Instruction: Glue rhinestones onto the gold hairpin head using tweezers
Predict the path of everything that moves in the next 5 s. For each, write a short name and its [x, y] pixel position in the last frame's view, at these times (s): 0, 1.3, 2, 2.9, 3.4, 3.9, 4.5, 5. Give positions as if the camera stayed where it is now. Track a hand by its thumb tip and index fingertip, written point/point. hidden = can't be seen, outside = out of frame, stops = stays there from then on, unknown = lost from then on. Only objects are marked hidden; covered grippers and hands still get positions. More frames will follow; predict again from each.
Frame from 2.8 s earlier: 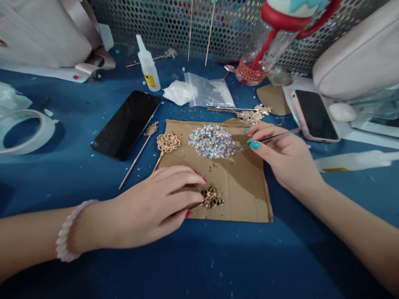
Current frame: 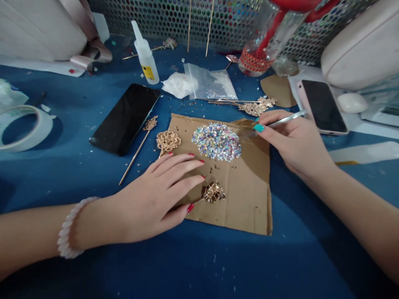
metal tweezers: [274, 125] [264, 149] [264, 154] [247, 146] [240, 144] [241, 145] [241, 147] [250, 151]
gold hairpin with leafy ornate head: [213, 193] [214, 196] [214, 200] stops
brown cardboard sheet: [218, 172] [219, 188] stops
left hand: [186, 197]/[203, 181] [189, 204]/[203, 199] [188, 204]/[204, 202] [191, 204]/[205, 204] stops
right hand: [254, 128]/[257, 126] [241, 154]/[241, 153] [241, 159]/[240, 158] [224, 149]/[224, 152] [218, 149]/[220, 153] [220, 148]/[221, 154] [220, 149]/[219, 155] [224, 155]/[225, 160]

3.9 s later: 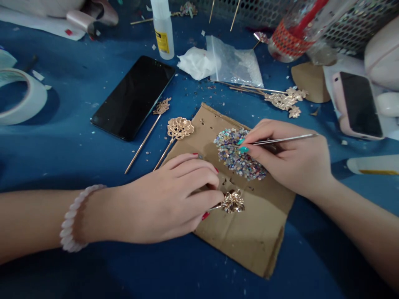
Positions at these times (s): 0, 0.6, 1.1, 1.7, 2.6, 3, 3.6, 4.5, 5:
metal tweezers: [271, 141] [270, 144] [282, 150] [274, 165] [264, 170] [260, 167] [257, 167] [259, 168] [259, 170]
gold hairpin with leafy ornate head: [232, 202] [232, 201] [232, 202] [233, 201] [232, 201] [231, 202] [230, 199] [223, 200] [223, 200]
left hand: [203, 202]/[217, 204] [204, 202]/[218, 202] [205, 202]/[218, 202] [204, 204]/[219, 202] [204, 205]/[214, 208] [205, 206]/[212, 210] [204, 203]/[202, 208] [195, 200]/[197, 204] [193, 198]/[195, 200]
right hand: [242, 142]/[243, 149] [243, 143]/[241, 150] [246, 151]/[249, 157] [239, 169]/[242, 172] [229, 171]/[233, 174] [229, 168]/[234, 174] [226, 169]/[233, 175] [226, 170]/[232, 173] [226, 173]/[231, 175]

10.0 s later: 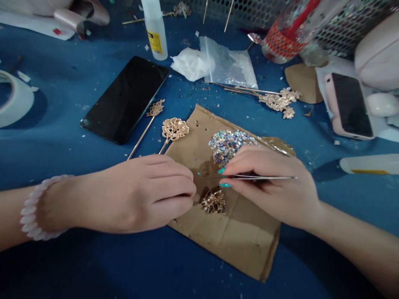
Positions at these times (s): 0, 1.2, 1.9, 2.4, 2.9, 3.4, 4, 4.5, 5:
metal tweezers: [252, 178] [247, 181] [245, 181] [244, 181] [244, 181] [246, 182] [272, 188] [279, 195] [278, 196]
small blue rhinestone: [199, 174] [199, 174] [199, 174] [197, 177] [197, 178] [199, 178] [219, 183] [219, 189] [218, 191]
left hand: [181, 199]/[186, 205] [176, 193]/[183, 191] [173, 193]/[180, 187] [174, 198]/[185, 191] [174, 198]/[185, 191] [172, 201]/[187, 192] [176, 208]/[185, 204] stops
right hand: [219, 176]/[223, 182] [213, 180]/[216, 186] [211, 180]/[214, 185] [212, 180]/[214, 184] [211, 181]/[215, 184] [213, 182]/[217, 184] [229, 185]/[234, 192] [240, 191]/[246, 199] [237, 192]/[244, 197]

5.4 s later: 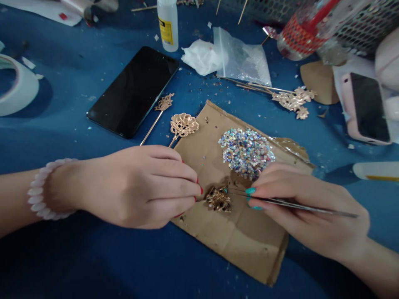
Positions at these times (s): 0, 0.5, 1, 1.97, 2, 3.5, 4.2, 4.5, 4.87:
left hand: [183, 205]/[191, 203] [184, 205]/[190, 203] [184, 208]/[192, 205] [184, 213]/[188, 209] [184, 213]/[188, 209] [186, 211]/[190, 209] [185, 209]/[190, 208] [184, 210]/[187, 209] [181, 212]/[187, 210]
right hand: [247, 195]/[251, 203] [247, 195]/[249, 201] [251, 194]/[252, 198] [254, 191]/[253, 199] [254, 191]/[253, 198] [253, 193]/[253, 202] [252, 192]/[253, 201] [253, 190]/[252, 201] [249, 187]/[249, 198]

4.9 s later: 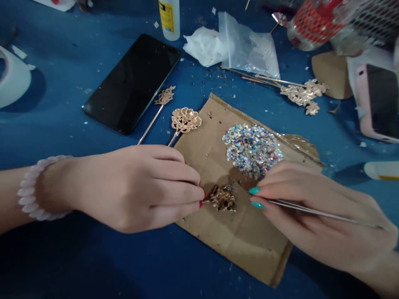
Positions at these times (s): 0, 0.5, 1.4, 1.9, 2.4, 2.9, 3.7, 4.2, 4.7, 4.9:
metal tweezers: [309, 209] [312, 220] [312, 217] [310, 222] [302, 226] [304, 228] [305, 228] [304, 223] stops
left hand: [183, 214]/[188, 209] [182, 215]/[192, 208] [186, 212]/[188, 207] [187, 211]/[187, 210] [187, 209]/[190, 208] [186, 208]/[188, 210] [189, 210]/[189, 211] [189, 209]/[189, 208] [192, 207]/[195, 205] [187, 209]/[192, 207]
right hand: [255, 187]/[255, 199] [258, 191]/[255, 201] [265, 192]/[257, 199] [268, 194]/[257, 196] [223, 209]/[228, 194] [262, 199]/[253, 209] [265, 203]/[259, 213] [256, 204]/[254, 209] [256, 202]/[256, 210] [258, 201]/[256, 210]

